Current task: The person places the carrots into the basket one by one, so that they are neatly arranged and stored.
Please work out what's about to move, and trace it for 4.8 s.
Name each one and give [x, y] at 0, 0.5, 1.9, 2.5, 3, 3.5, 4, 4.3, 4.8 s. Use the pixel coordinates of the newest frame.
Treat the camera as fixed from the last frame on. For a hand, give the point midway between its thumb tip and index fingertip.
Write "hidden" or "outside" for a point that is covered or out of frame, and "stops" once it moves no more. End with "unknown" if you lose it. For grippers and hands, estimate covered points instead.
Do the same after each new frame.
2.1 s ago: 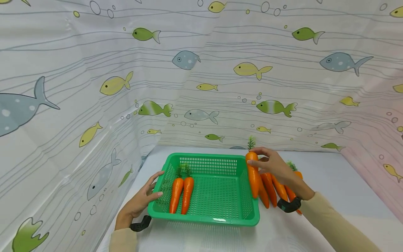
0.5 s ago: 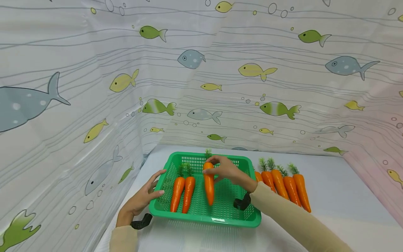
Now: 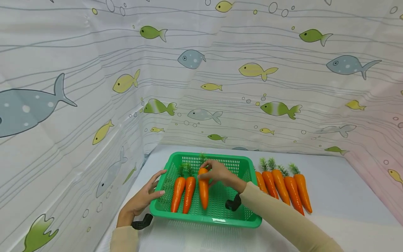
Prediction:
orange carrot with green top: [203, 187] [200, 194] stops
right hand: [195, 174] [193, 181] [225, 160] [266, 161] [289, 167] [295, 175] stops

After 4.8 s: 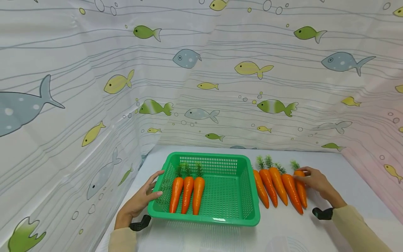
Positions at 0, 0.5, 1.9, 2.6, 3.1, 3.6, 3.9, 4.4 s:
orange carrot with green top: [301, 188] [308, 184] [293, 170] [274, 170] [260, 171] [247, 172] [239, 175] [226, 178]
right hand: [295, 175] [304, 171] [291, 155] [271, 153] [256, 154] [242, 157] [233, 159] [219, 163]

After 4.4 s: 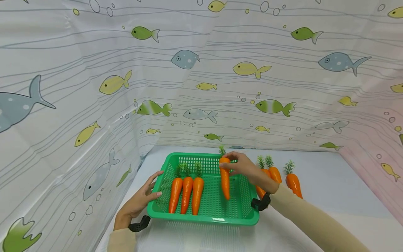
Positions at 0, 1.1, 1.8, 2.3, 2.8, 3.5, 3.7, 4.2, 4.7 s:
orange carrot with green top: [225, 178] [211, 191] [208, 194] [212, 195] stops
right hand: [218, 163] [204, 177] [202, 181] [205, 177] [222, 161] [262, 162] [272, 165] [287, 171] [288, 178]

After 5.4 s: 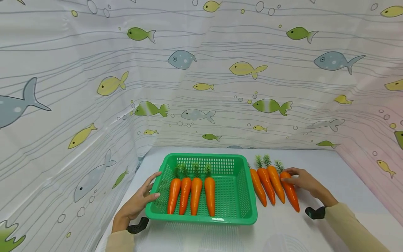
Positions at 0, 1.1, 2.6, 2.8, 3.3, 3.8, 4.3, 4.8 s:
orange carrot with green top: [290, 190] [291, 180] [270, 174] [266, 174] [254, 176] [239, 179] [226, 182] [222, 186]
right hand: [281, 177] [284, 165] [264, 157] [260, 158] [248, 160] [232, 163] [219, 167] [215, 172]

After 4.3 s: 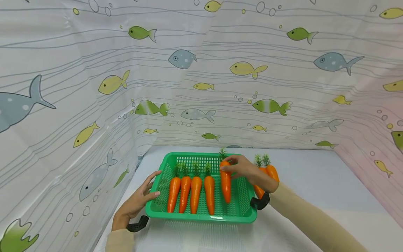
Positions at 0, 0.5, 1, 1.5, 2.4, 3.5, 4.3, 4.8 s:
orange carrot with green top: [225, 181] [222, 185] [218, 192] stops
orange carrot with green top: [273, 174] [273, 174] [273, 174] [273, 174] [273, 174] [273, 174] [273, 174] [279, 183]
right hand: [219, 166] [214, 171] [210, 179] [211, 179] [233, 159] [268, 162] [267, 168] [265, 170]

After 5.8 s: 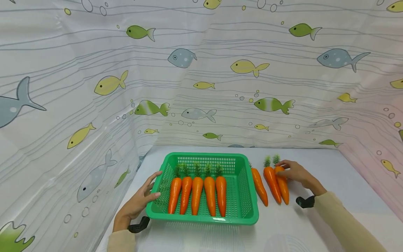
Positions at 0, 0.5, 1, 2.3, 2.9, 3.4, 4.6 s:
orange carrot with green top: [282, 183] [287, 178] [287, 173] [258, 172] [242, 176] [226, 178] [192, 185]
right hand: [273, 171] [281, 164] [282, 158] [253, 155] [236, 158] [221, 160] [187, 168]

